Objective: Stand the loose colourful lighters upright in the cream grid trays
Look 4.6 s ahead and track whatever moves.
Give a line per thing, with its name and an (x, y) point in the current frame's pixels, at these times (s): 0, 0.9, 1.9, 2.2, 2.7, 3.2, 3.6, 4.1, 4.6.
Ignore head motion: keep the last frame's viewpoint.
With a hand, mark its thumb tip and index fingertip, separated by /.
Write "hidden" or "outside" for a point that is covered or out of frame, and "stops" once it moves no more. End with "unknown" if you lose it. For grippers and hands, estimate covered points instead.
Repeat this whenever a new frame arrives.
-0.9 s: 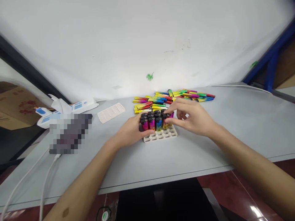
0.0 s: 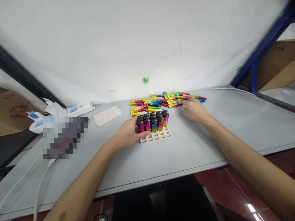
magenta and gold lighter: hidden (176, 106) (183, 105) (184, 103) (183, 104) (178, 107) (170, 120) (170, 121) (167, 123)
right hand: (182, 108)/(180, 103) (172, 100)/(173, 105) (180, 97)/(185, 107) (180, 93)/(186, 107) (180, 96)/(184, 107) (174, 104)/(179, 106) (167, 122)/(173, 118) (166, 126)/(174, 120) (168, 133)/(176, 128)

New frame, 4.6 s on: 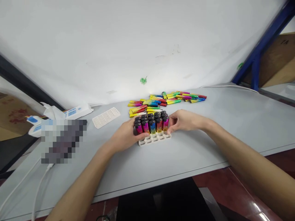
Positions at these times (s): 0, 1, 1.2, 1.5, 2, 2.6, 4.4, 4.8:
magenta and gold lighter: hidden (189, 99) (188, 95) (178, 106) (181, 106) (182, 104) (142, 132) (142, 131)
right hand: (167, 134)/(176, 129) (186, 100)/(187, 101) (185, 91)/(187, 95) (174, 96)/(172, 106) (178, 99)/(183, 110) (179, 98)/(185, 109) (145, 137)/(142, 132) (180, 96)/(177, 94)

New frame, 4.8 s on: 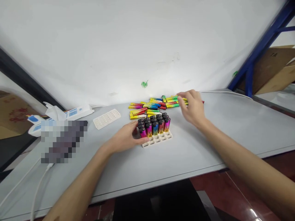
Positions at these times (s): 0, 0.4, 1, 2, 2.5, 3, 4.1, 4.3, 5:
green and gold lighter: (190, 103) (190, 103) (183, 107) (183, 108) (177, 111) (171, 110) (149, 132) (147, 131) (147, 131)
left hand: (150, 139)/(145, 131) (149, 138)/(144, 131) (150, 139)/(146, 130) (151, 139)/(145, 131) (151, 139)/(144, 131) (154, 143)/(146, 115) stops
right hand: (179, 100)/(176, 98) (189, 105)/(188, 101) (181, 95)/(180, 101) (180, 100)/(184, 111) (174, 103)/(174, 111) (174, 107)/(176, 100) (148, 137)/(151, 133) (157, 124)/(157, 122) (188, 95)/(192, 91)

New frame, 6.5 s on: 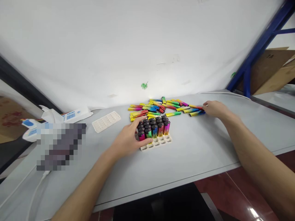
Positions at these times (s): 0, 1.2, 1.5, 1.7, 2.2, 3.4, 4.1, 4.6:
red and gold lighter: (197, 107) (175, 110) (174, 108) (179, 111) (181, 113) (179, 115) (157, 134) (155, 134)
left hand: (152, 139)/(146, 118) (152, 139)/(147, 117) (153, 141)/(148, 115) stops
right hand: (202, 107)/(202, 109) (171, 109)/(170, 116) (173, 106)/(170, 114) (177, 102)/(173, 115) (178, 103)/(182, 118) (177, 108)/(180, 113) (158, 138)/(156, 132) (170, 118)/(166, 116)

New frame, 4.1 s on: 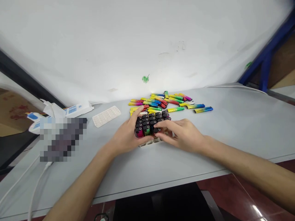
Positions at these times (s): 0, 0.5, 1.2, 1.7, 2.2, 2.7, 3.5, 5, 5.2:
green and gold lighter: (176, 109) (180, 107) (185, 104) (184, 108) (184, 106) (181, 110) (164, 128) stops
right hand: (157, 134)/(155, 128) (172, 114)/(168, 112) (182, 98)/(186, 101) (181, 99)/(186, 113) (183, 97)/(187, 112) (177, 99)/(180, 110) (165, 129)/(165, 123) (193, 106)/(200, 104) (198, 109)/(198, 106)

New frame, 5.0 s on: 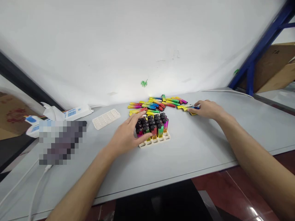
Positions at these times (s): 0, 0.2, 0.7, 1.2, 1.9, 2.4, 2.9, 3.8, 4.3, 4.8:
blue and gold lighter: (193, 107) (191, 109) (190, 109) (191, 105) (177, 104) (180, 107) (183, 110) (169, 126) (167, 128) (167, 128)
blue and gold lighter: (195, 113) (195, 113) (195, 113) (195, 113) (195, 113) (195, 113) (195, 113) (195, 113) (195, 113) (201, 114)
right hand: (188, 109)/(195, 107) (194, 111)/(193, 109) (196, 111)/(193, 109) (188, 97)/(188, 99) (178, 101)/(175, 108) unknown

